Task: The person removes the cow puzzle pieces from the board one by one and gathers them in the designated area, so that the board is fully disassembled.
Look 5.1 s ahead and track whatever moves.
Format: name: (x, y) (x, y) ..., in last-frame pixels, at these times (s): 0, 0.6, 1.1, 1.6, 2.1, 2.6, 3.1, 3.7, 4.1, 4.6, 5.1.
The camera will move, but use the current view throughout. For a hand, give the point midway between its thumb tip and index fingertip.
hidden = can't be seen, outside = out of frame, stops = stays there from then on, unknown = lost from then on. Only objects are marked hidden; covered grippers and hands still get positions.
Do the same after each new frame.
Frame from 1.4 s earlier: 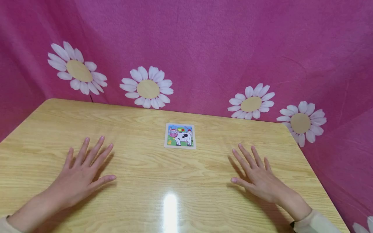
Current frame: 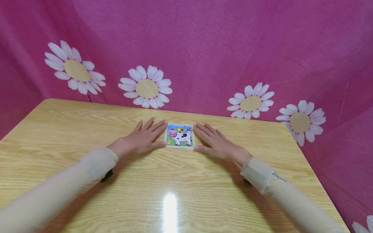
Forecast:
square wooden puzzle board: (180, 136) (179, 136) (179, 145) (178, 157) (176, 171) (175, 183) (173, 189) stops
blue puzzle piece with cow's horns: (171, 128) (172, 128) (172, 136) (170, 147) (167, 160) (166, 170) (165, 176) stops
blue puzzle piece with yellow and red spots: (180, 128) (180, 128) (180, 136) (179, 147) (177, 160) (176, 171) (176, 176) stops
blue puzzle piece with windmill: (188, 129) (188, 129) (188, 138) (187, 149) (186, 161) (186, 172) (185, 178) stops
puzzle piece with pink cow snout: (172, 134) (172, 134) (171, 143) (169, 155) (167, 170) (165, 181) (164, 189) (162, 187) stops
white puzzle piece with cow's torso: (180, 135) (179, 135) (179, 144) (178, 156) (176, 170) (175, 181) (174, 188) (175, 188) hidden hidden hidden
puzzle piece with black-spotted cow rump: (188, 136) (187, 136) (188, 145) (187, 156) (186, 171) (185, 182) (184, 189) stops

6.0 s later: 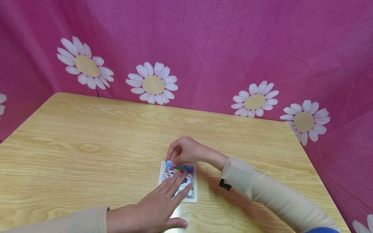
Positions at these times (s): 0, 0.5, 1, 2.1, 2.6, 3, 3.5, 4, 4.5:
blue puzzle piece with cow's horns: (170, 168) (197, 156) (207, 154) hidden hidden hidden hidden hidden (208, 157)
blue puzzle piece with yellow and red spots: (180, 170) (180, 170) (180, 170) (180, 170) (179, 170) (179, 169) (179, 169) (180, 169) (198, 159)
right hand: (174, 161) (198, 151) (208, 149) (184, 161) (182, 162) (181, 160) (181, 161) (181, 164) (200, 154)

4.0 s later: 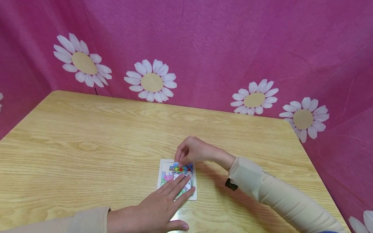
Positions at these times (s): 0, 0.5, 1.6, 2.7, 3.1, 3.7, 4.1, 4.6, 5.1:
blue puzzle piece with yellow and red spots: (179, 168) (197, 157) (226, 155) hidden hidden hidden (226, 155) stops
blue puzzle piece with windmill: (189, 168) (189, 168) (189, 168) (189, 168) (189, 168) (188, 168) (187, 168) (200, 162) (230, 160)
left hand: (195, 202) (195, 203) (195, 203) (192, 209) stops
right hand: (181, 162) (199, 152) (224, 148) (194, 162) (193, 162) (191, 162) (191, 165) (203, 158) (231, 156)

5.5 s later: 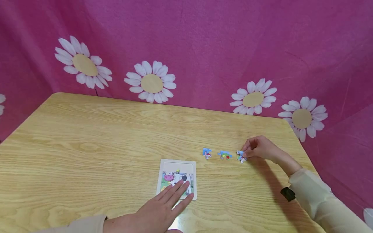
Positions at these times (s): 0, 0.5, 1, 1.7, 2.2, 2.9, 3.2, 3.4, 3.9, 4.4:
puzzle piece with pink cow snout: (168, 177) (168, 177) (168, 177) (168, 177) (168, 177) (168, 177) (172, 170) (187, 163) (208, 167) (208, 169)
right hand: (242, 152) (242, 153) (228, 160) (184, 167) (176, 169) (174, 173) (179, 166) (192, 160) (211, 163) (213, 163)

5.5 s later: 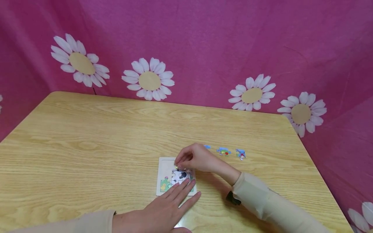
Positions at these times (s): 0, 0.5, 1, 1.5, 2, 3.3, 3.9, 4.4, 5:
white puzzle piece with cow's torso: (177, 175) (177, 174) (178, 176) (182, 172) (207, 167) (229, 170) stops
left hand: (198, 206) (198, 207) (198, 207) (198, 207) (198, 208) (197, 207) (193, 215) stops
right hand: (180, 163) (180, 163) (179, 168) (183, 165) (207, 159) (223, 160) (193, 168) (190, 168) (191, 170)

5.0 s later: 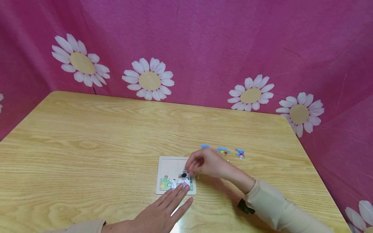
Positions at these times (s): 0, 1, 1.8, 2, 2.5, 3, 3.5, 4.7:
puzzle piece with black-spotted cow rump: (186, 174) (206, 166) (242, 167) (246, 169) (244, 170) (243, 171) hidden (244, 170)
right hand: (190, 169) (210, 162) (242, 163) (246, 165) (245, 166) (242, 166) (218, 166) (170, 172)

